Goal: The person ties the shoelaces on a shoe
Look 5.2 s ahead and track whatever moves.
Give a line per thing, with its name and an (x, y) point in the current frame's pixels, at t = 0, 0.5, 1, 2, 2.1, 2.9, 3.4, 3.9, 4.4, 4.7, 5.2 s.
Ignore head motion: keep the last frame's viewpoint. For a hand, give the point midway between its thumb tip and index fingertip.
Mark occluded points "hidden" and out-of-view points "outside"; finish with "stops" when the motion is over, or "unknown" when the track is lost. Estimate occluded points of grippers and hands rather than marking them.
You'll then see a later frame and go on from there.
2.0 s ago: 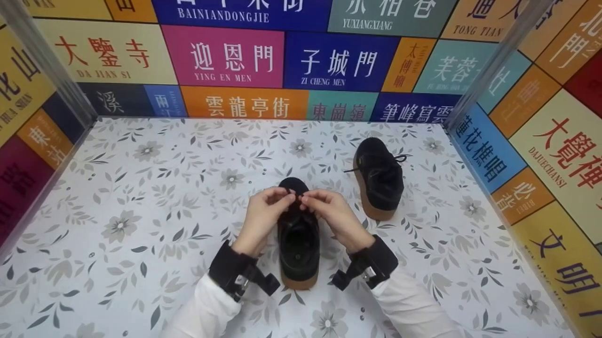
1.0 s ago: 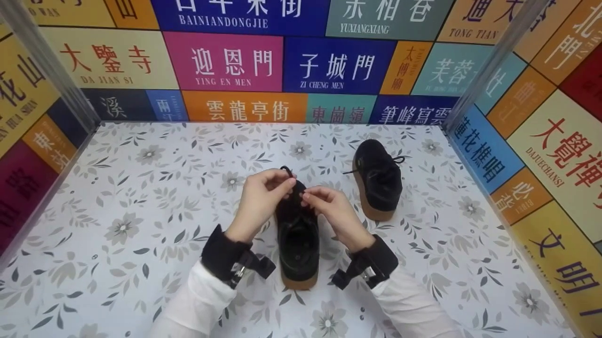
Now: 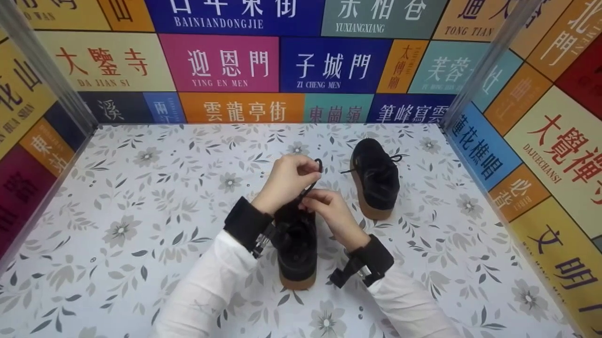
black shoelace: (304, 194) (308, 200) (302, 198) (294, 204) (294, 205) (293, 202) (291, 202) (293, 202) (296, 203) (299, 206) (299, 210)
left hand: (325, 168) (332, 179) (316, 176) (284, 202) (283, 204) (269, 201) (268, 198) (282, 184) (291, 196) (298, 214) (302, 228)

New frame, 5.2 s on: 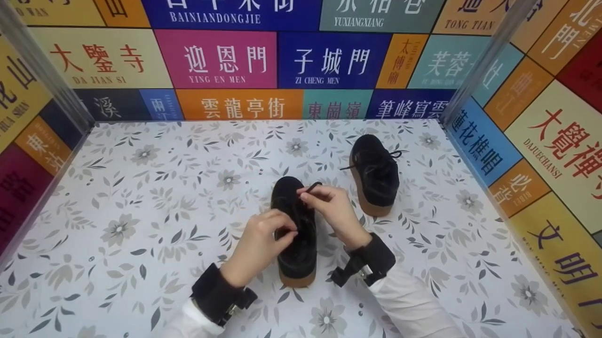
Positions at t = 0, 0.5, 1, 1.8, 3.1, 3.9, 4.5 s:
left hand: (301, 226) (294, 210) (303, 194) (305, 198) (276, 182) (245, 180) (223, 180)
right hand: (306, 191) (308, 193) (306, 195) (304, 196) (305, 196) (311, 198) (315, 203)

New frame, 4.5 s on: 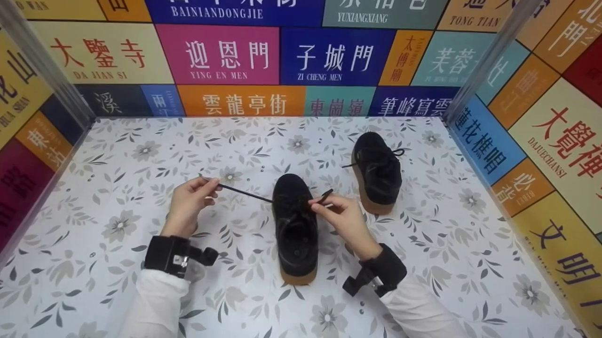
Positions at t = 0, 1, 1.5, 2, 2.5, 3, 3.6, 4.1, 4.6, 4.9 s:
left hand: (224, 177) (204, 198) (200, 205) (216, 214) (222, 217) (268, 211) (273, 211) (276, 200) (282, 193) (288, 191)
right hand: (317, 201) (326, 211) (328, 214) (325, 212) (325, 211) (326, 203) (327, 198) (327, 198) (327, 191) (324, 189)

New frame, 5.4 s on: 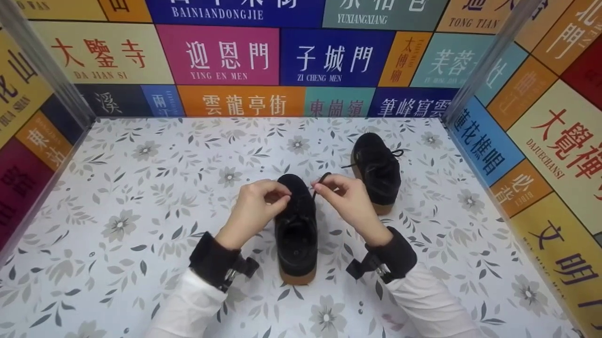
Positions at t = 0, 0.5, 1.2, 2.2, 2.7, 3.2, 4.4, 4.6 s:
black shoelace: (299, 200) (302, 194) (293, 189) (298, 201) stops
left hand: (295, 192) (303, 194) (305, 198) (307, 195) (305, 195) (306, 192) (307, 188) (307, 188)
right hand: (320, 183) (313, 176) (290, 174) (285, 193) (296, 185) (308, 198) (300, 201) (299, 201)

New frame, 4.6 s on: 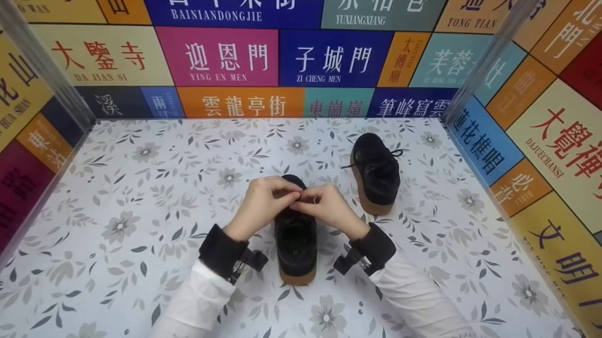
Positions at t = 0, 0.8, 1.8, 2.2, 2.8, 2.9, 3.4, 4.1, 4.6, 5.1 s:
black shoelace: (296, 200) (285, 203) (285, 204) (284, 202) (285, 200) (286, 200) (290, 200) stops
left hand: (307, 188) (282, 197) (276, 203) (272, 199) (284, 190) (286, 189) (293, 189) (299, 190) (298, 196) (298, 202)

